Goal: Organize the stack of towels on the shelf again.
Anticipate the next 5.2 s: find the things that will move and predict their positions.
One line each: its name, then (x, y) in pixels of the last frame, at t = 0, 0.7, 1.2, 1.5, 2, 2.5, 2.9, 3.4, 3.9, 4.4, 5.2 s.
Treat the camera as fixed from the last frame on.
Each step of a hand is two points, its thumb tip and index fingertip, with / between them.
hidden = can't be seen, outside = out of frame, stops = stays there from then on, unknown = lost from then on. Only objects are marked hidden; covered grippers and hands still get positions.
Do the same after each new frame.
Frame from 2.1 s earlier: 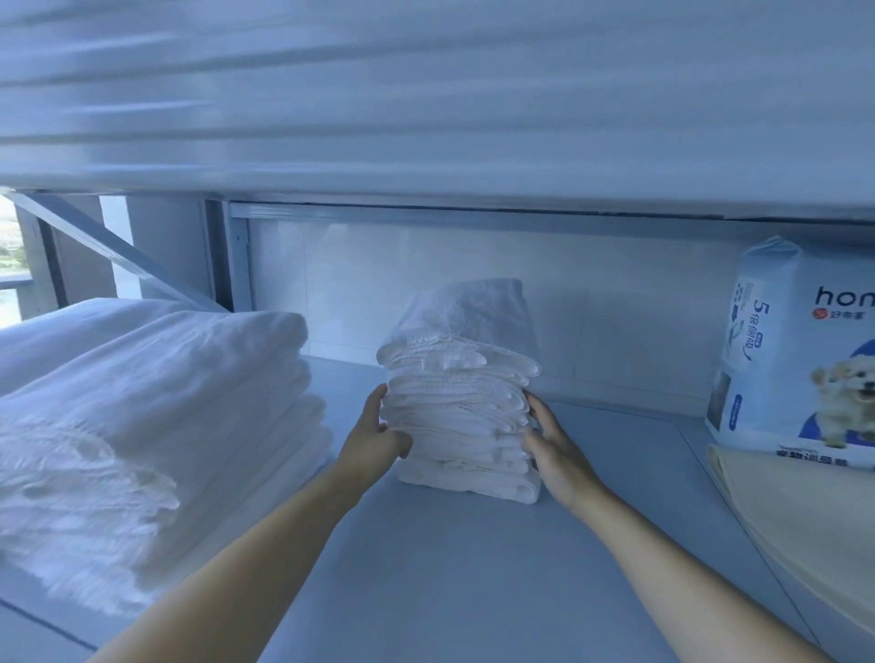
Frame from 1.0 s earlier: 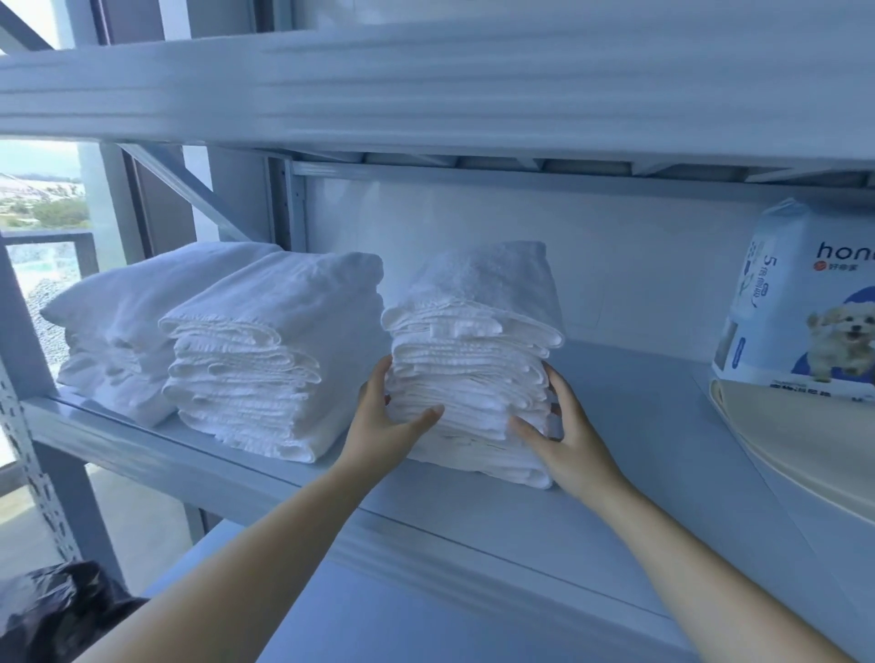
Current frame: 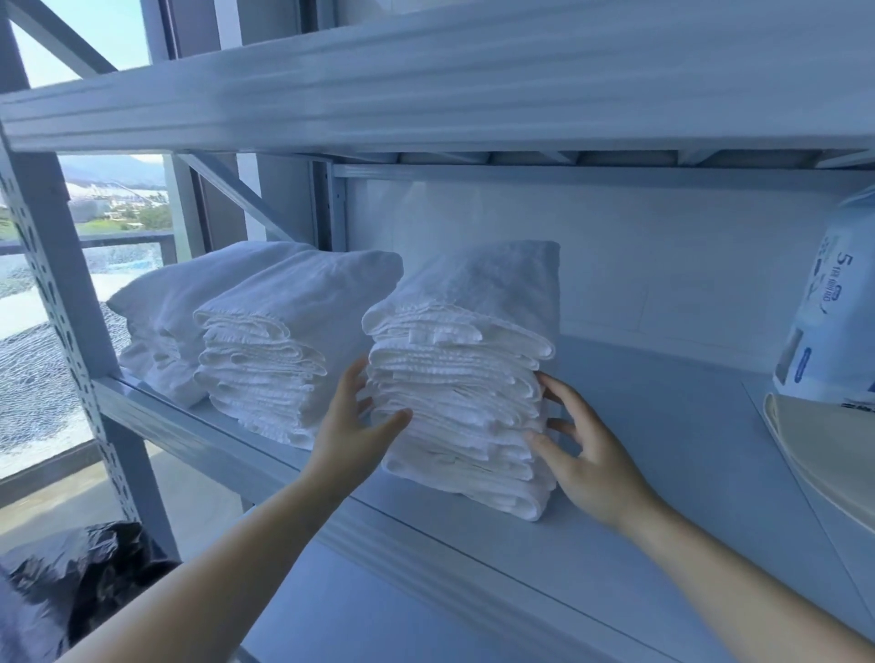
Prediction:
stack of folded white towels: (465, 376) (492, 376) (509, 378) (503, 375) (487, 374) (476, 373) (473, 374) (473, 374) (479, 371) (474, 373) (450, 373)
left hand: (410, 405)/(374, 353) (445, 365)/(421, 287) (539, 387)/(537, 326) (524, 408)/(523, 328) (494, 402)/(491, 331) (451, 390)/(426, 306) (478, 444)/(441, 391) (488, 400)/(424, 368) (510, 399)/(442, 360) (515, 410)/(444, 371) (465, 387)/(422, 339)
right hand: (525, 430)/(531, 374) (562, 370)/(571, 307) (544, 383)/(544, 294) (537, 385)/(544, 299) (508, 387)/(514, 312) (526, 392)/(546, 293) (532, 389)/(539, 337) (563, 337)/(555, 324) (561, 331)/(540, 331) (572, 332)/(538, 330) (549, 324)/(517, 319)

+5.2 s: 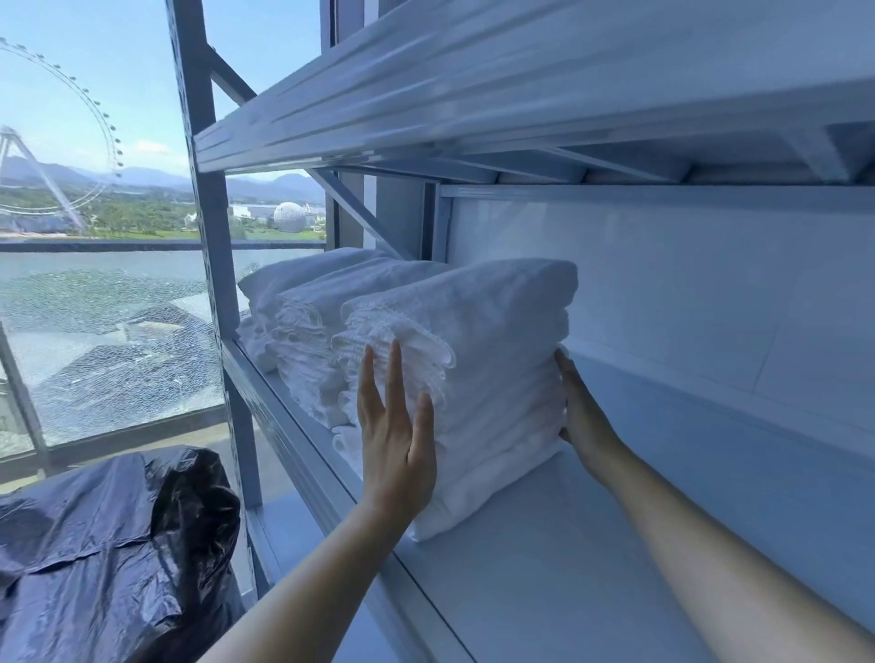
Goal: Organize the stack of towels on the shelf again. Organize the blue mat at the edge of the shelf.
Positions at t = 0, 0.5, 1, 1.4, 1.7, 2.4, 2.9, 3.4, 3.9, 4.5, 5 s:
left hand: (423, 392)/(398, 339) (421, 393)/(400, 340) (426, 394)/(386, 334) (386, 412)/(374, 348) (379, 452)/(384, 399) outside unknown
right hand: (568, 352)/(553, 345) (569, 360)/(559, 356) (517, 375)/(530, 349) (455, 384)/(466, 359) (437, 406)/(452, 382) outside unknown

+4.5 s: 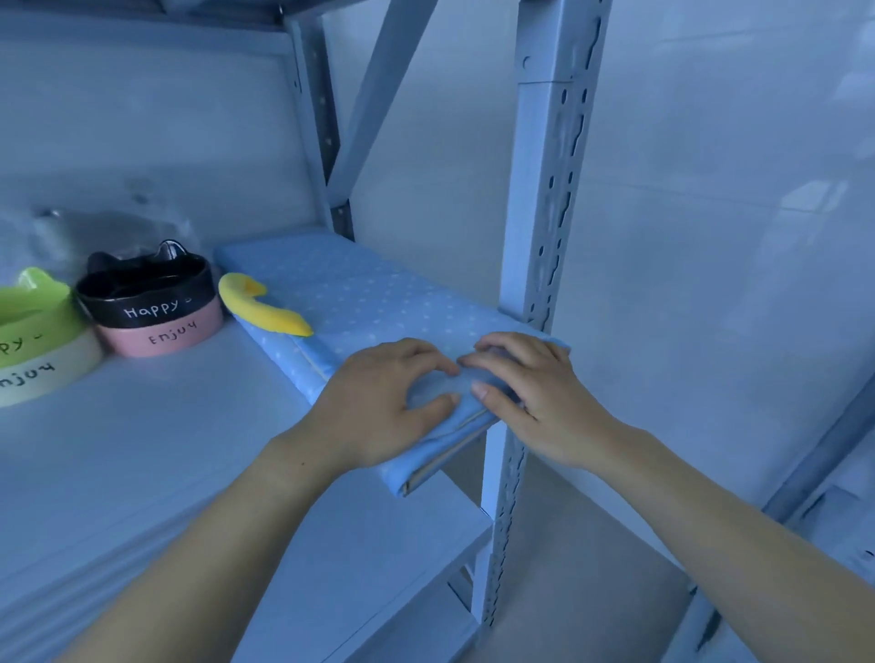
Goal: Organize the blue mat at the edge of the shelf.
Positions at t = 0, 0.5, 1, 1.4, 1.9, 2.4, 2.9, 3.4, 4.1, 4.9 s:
folded blue dotted mat with yellow crescent: (369, 321) (402, 312) (384, 288) (367, 274) (339, 265) (320, 257) (325, 256) (321, 259) (318, 261) (325, 260)
left hand: (454, 396)/(458, 375) (470, 381)/(459, 359) (427, 345)/(430, 336) (399, 324)/(405, 319) (371, 308)/(376, 301) (343, 299)/(348, 295) (357, 312)/(347, 296) (359, 326)/(342, 295) (355, 330)/(334, 300) (355, 322)/(341, 299)
right hand: (475, 381)/(458, 362) (497, 392)/(452, 354) (472, 352)/(430, 327) (439, 334)/(403, 306) (394, 322)/(375, 292) (369, 314)/(353, 284) (382, 308)/(363, 284) (381, 319)/(376, 288) (384, 318)/(375, 291) (395, 316)/(386, 293)

